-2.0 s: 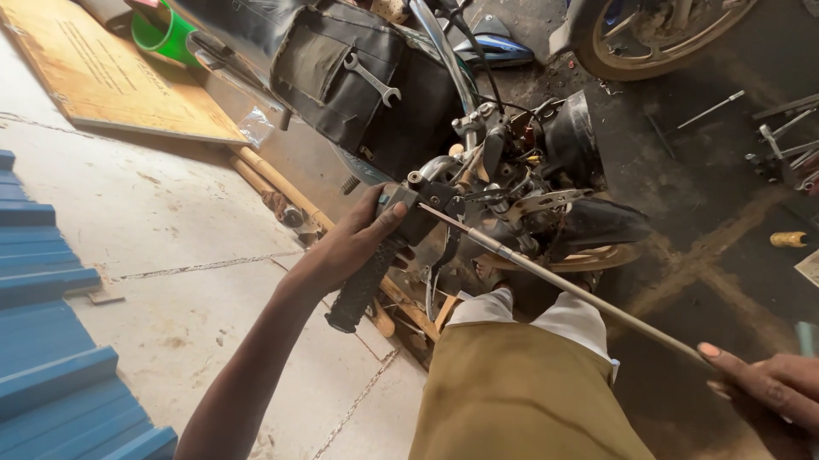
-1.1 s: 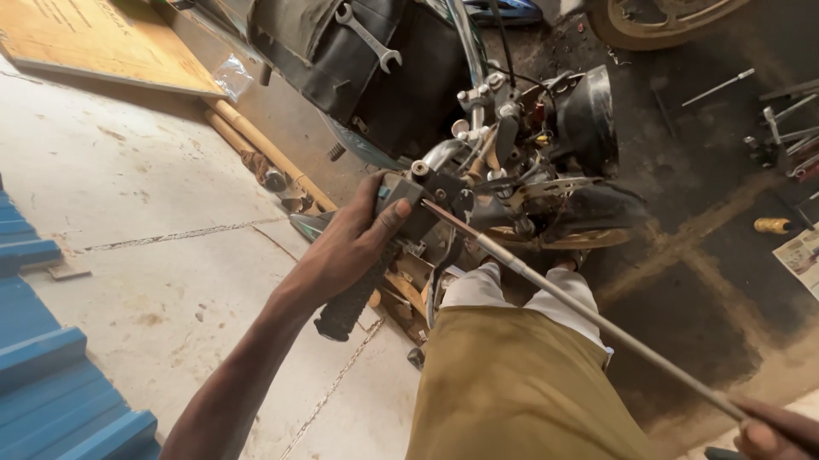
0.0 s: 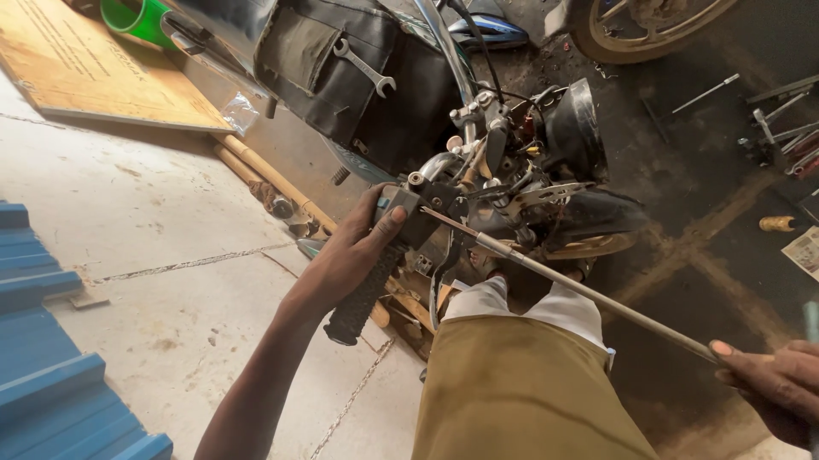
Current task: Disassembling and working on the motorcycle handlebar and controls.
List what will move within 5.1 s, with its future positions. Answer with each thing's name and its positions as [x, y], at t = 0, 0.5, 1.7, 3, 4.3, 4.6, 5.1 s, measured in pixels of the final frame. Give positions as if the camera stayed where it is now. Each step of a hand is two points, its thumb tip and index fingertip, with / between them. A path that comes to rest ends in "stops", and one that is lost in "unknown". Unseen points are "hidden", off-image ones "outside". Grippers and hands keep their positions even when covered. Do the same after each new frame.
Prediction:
long T-handle screwdriver: [614, 307] [618, 317] hidden [781, 221] [733, 186] [662, 146] [371, 3]
chrome motorcycle handlebar with front steering assembly: [470, 128] [470, 128] [476, 116] [521, 96] [496, 142] [479, 121] [468, 121]
left hand: [401, 211]/[396, 189] [400, 212]/[390, 189] [399, 272]/[355, 209] [362, 289]/[299, 244] [366, 220]/[303, 182] [447, 160]/[403, 170] [458, 168]/[440, 183]
right hand: [728, 385]/[720, 363] [730, 399]/[721, 380] unknown

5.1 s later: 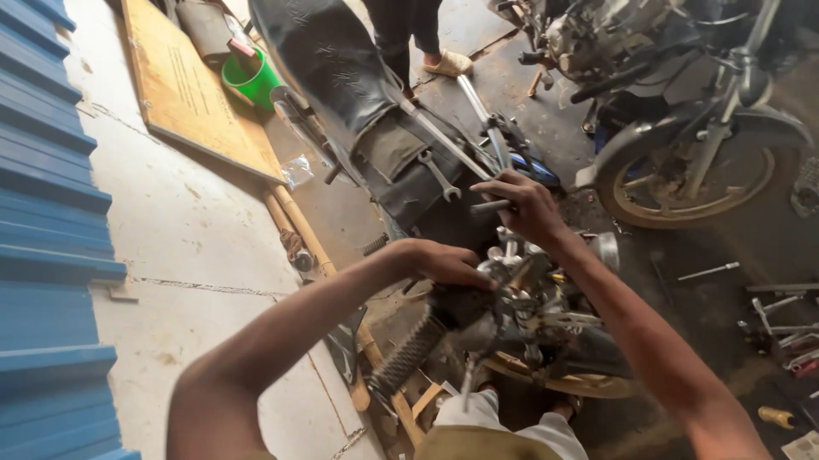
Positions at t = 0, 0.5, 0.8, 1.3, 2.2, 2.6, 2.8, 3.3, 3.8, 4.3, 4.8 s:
long T-handle screwdriver: [458, 156] [404, 151] [408, 150] [417, 194] stops
chrome motorcycle handlebar with front steering assembly: [509, 249] [496, 240] [499, 238] [492, 254] [506, 256] [509, 253] [509, 255] [509, 255] [532, 242] [506, 251] [510, 277]
left hand: [496, 286]/[476, 292] [486, 280]/[452, 271] [479, 269]/[448, 271] [459, 307]/[439, 306] [469, 315]/[454, 319] [452, 298]/[454, 296] [376, 299]/[386, 278] [338, 458]/[319, 395] [327, 387]/[312, 378] [353, 335]/[349, 319] [319, 252]/[318, 271]
right hand: [498, 201]/[477, 188] [456, 218]/[430, 190] [455, 217]/[435, 190] [519, 356]/[511, 352] [502, 341]/[488, 351] [510, 374]/[513, 382] [553, 347]/[550, 342] [537, 287]/[529, 266] [512, 292]/[496, 281] [491, 291]/[481, 284] [433, 315]/[433, 299]

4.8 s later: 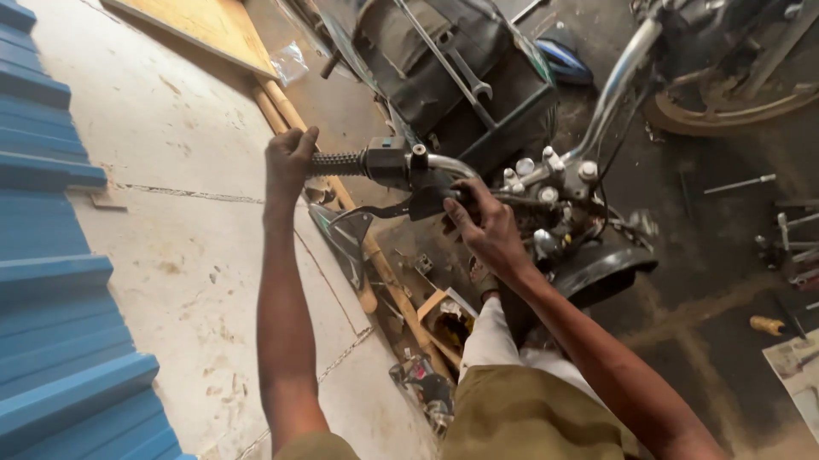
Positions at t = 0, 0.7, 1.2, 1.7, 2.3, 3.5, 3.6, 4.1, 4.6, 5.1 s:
chrome motorcycle handlebar with front steering assembly: [537, 171] [500, 158] [507, 148] [519, 159] [515, 151] [460, 128] [461, 133] [462, 142] [464, 131] [461, 127]
left hand: [315, 131]/[314, 155] [256, 116]/[279, 141] [427, 126]/[406, 113] [445, 135]/[422, 125] [514, 298]/[482, 275] [478, 242]/[474, 239] [479, 246]/[477, 242] [487, 247]/[477, 237] [488, 246]/[477, 226] [493, 243]/[489, 238]
right hand: [450, 207]/[450, 190] [644, 270]/[644, 257] [557, 228]/[582, 204] [571, 238]/[587, 228] [610, 255]/[612, 232] [667, 352]/[674, 345] [669, 347]/[678, 340] [679, 343]/[688, 339] [787, 406]/[710, 333] outside/[709, 350]

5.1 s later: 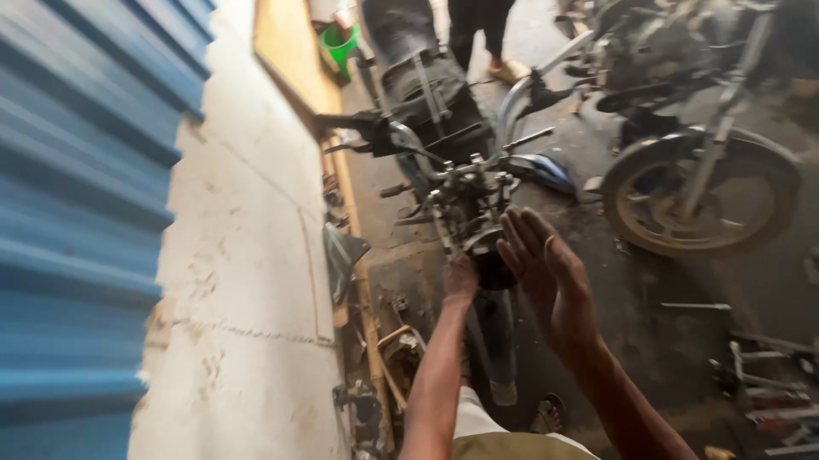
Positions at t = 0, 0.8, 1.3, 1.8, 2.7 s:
chrome motorcycle handlebar with front steering assembly: [463, 170] [485, 172] [494, 179] [482, 191] [466, 225]
left hand: [467, 261]/[465, 258] [476, 261]/[466, 251] [479, 270]/[471, 262] [472, 295]/[460, 285] [436, 312]/[432, 314]
right hand: [560, 240]/[525, 209] [754, 294]/[677, 252] [713, 289]/[629, 248] [672, 205]/[602, 183] [678, 105]/[673, 60]

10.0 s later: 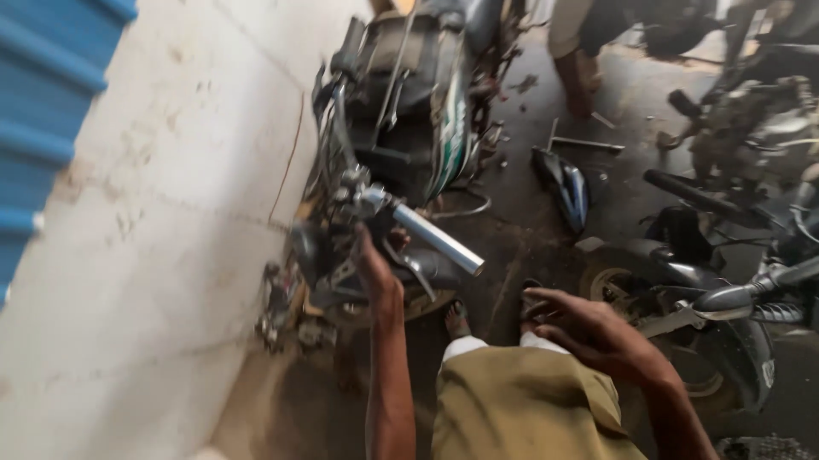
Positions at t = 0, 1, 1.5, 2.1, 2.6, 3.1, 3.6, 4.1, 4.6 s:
chrome motorcycle handlebar with front steering assembly: [352, 181] [354, 177] [325, 174] [343, 167] [360, 173] [360, 173] hidden hidden hidden
left hand: [355, 225]/[383, 219] [338, 208]/[352, 200] [317, 211]/[336, 208] [376, 197]/[390, 192] [361, 389]/[364, 385] [326, 426]/[322, 430] [280, 413]/[288, 416] [262, 415]/[262, 417] [250, 418]/[261, 417]
right hand: [540, 334]/[525, 291] [430, 252]/[431, 219] [417, 219]/[415, 215] [454, 195]/[452, 201] [529, 364]/[510, 374] outside [473, 440]/[472, 436] [445, 433]/[470, 436] [315, 372]/[339, 349]

